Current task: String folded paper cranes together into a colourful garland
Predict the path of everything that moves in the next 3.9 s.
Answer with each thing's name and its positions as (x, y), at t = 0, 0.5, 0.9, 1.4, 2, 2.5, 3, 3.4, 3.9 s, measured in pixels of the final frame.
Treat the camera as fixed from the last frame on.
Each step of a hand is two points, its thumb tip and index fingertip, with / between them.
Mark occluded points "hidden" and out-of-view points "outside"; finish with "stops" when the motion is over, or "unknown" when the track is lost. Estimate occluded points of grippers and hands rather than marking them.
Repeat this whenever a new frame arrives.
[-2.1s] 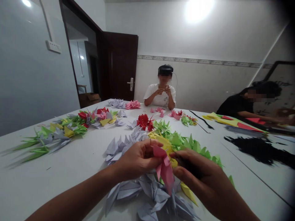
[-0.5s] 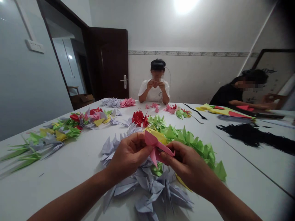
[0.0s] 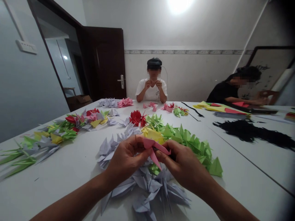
pink paper crane: (153, 149) (153, 149) (151, 147) (142, 141) (150, 149) (160, 151) (158, 151) (157, 154) (153, 152)
small black thread snips: (166, 154) (170, 155) (171, 152) (172, 149) (178, 148) (181, 151) (185, 148) (185, 154) (180, 153)
left hand: (154, 150)/(151, 145) (155, 150)/(152, 144) (150, 145)/(149, 139) (146, 143)/(148, 138) (152, 145)/(150, 142) (150, 157)/(151, 142) (149, 153)/(150, 154) (147, 153)/(145, 155) (153, 152)/(147, 151)
right hand: (158, 152)/(162, 158) (158, 152)/(164, 159) (160, 152)/(162, 157) (165, 152)/(162, 150) (165, 151)/(162, 142) (166, 152)/(165, 155) (167, 152)/(166, 150) (167, 154)/(166, 153) (164, 157)/(162, 146)

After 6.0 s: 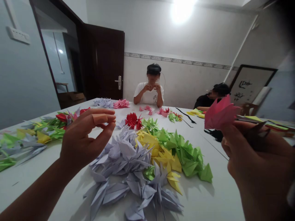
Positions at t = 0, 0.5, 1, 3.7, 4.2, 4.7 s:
left hand: (112, 126)/(114, 122) (100, 118)/(100, 112) (116, 126)/(118, 123) (93, 124)/(88, 120) (98, 125)/(96, 118) (119, 123)/(128, 122)

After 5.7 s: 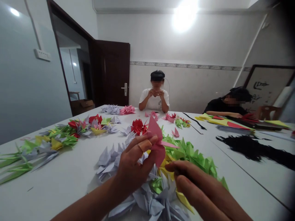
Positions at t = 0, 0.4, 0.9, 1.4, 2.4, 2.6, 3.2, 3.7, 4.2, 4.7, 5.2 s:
pink paper crane: (156, 142) (168, 147) (162, 145) (165, 156) (169, 155) (168, 155) (168, 157) (168, 157) (168, 158) (167, 154) (164, 152)
small black thread snips: (181, 174) (192, 197) (188, 178) (185, 165) (187, 160) (186, 160) (188, 162) (184, 165) (184, 166) (190, 167) (187, 170)
left hand: (154, 152)/(159, 140) (159, 167)/(173, 159) (154, 159)/(165, 153) (163, 157)/(151, 133) (170, 165)/(161, 142) (169, 164)/(161, 143) (172, 169)/(165, 146) (170, 166)/(167, 149) (169, 167)/(167, 148) (168, 162)/(161, 139) (169, 163)/(160, 135)
right hand: (181, 178)/(172, 164) (170, 164)/(176, 187) (172, 165)/(173, 187) (170, 165)/(169, 154) (173, 162)/(176, 167) (172, 161)/(175, 167) (171, 165)/(170, 166) (168, 165)/(171, 171) (168, 168)/(174, 174) (173, 165)/(173, 151) (171, 165)/(168, 151)

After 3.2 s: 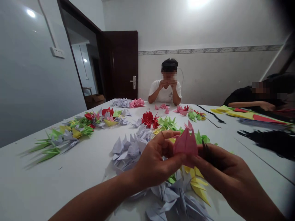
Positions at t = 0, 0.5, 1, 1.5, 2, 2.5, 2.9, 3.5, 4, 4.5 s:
pink paper crane: (186, 146) (175, 146) (173, 145) (172, 143) (169, 140) (171, 140) (171, 140) (174, 145) (176, 149) (177, 149)
small black thread snips: (208, 153) (204, 155) (204, 157) (211, 158) (208, 161) (208, 161) (215, 148) (211, 155) (208, 161) (210, 158)
left hand: (189, 159)/(180, 136) (187, 156)/(184, 138) (186, 156)/(184, 138) (184, 152)/(177, 128) (186, 153)/(175, 124) (184, 154)/(185, 144) (180, 155)/(183, 151) (178, 143)/(180, 127) (184, 155)/(180, 130) (188, 156)/(186, 148)
right hand: (188, 155)/(187, 157) (185, 155)/(188, 162) (185, 158)/(191, 164) (191, 155)/(191, 141) (187, 155)/(184, 140) (189, 156)/(187, 154) (195, 149)/(193, 146) (189, 154)/(186, 151) (184, 160)/(184, 143) (186, 159)/(185, 152)

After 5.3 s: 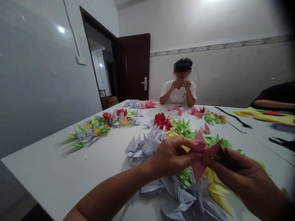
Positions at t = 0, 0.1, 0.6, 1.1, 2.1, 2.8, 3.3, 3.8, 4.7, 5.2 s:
pink paper crane: (202, 153) (205, 154) (246, 118) (219, 131) stops
pale lavender paper crane: hidden hidden hidden hidden hidden hidden (117, 115) (129, 120) (198, 150) (198, 149)
small black thread snips: (227, 160) (230, 160) (276, 121) (226, 159) (214, 173) (212, 169) (211, 172) (212, 167) (221, 167) (218, 166)
left hand: (212, 161)/(199, 153) (210, 159)/(202, 153) (180, 124)/(175, 119) (178, 124)/(175, 120) (155, 124)/(156, 119) (127, 125)/(124, 122) (123, 124)/(124, 124) unknown
right hand: (204, 160)/(202, 154) (204, 159)/(202, 154) (246, 113)/(247, 119) (210, 151)/(209, 153) (200, 173)/(198, 167) (196, 167)/(194, 168) (197, 168)/(195, 171) (198, 168)/(197, 163) (207, 167)/(198, 159) (205, 166)/(196, 163)

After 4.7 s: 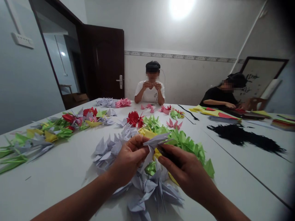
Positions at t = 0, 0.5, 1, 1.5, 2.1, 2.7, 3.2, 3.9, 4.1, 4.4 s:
pale lavender paper crane: (153, 145) (154, 144) (146, 142) (149, 143) (134, 130) (121, 123) (149, 144) (159, 154) (159, 156) (158, 157)
small black thread snips: (170, 156) (168, 155) (166, 161) (167, 162) (172, 157) (173, 156) (173, 157) (173, 152) (172, 151) (175, 148)
left hand: (154, 150)/(149, 144) (154, 152)/(149, 141) (149, 144)/(145, 136) (150, 144)/(144, 145) (137, 134)/(131, 126) (123, 125)/(120, 125) (146, 148)/(147, 148) (156, 160)/(152, 167) (156, 160)/(154, 150) (154, 162)/(155, 142)
right hand: (160, 158)/(155, 152) (159, 158)/(154, 157) (158, 163)/(153, 155) (158, 165)/(152, 158) (163, 158)/(157, 155) (162, 157)/(157, 154) (157, 160)/(158, 147) (161, 154)/(165, 161) (160, 153)/(165, 159) (163, 148)/(168, 157)

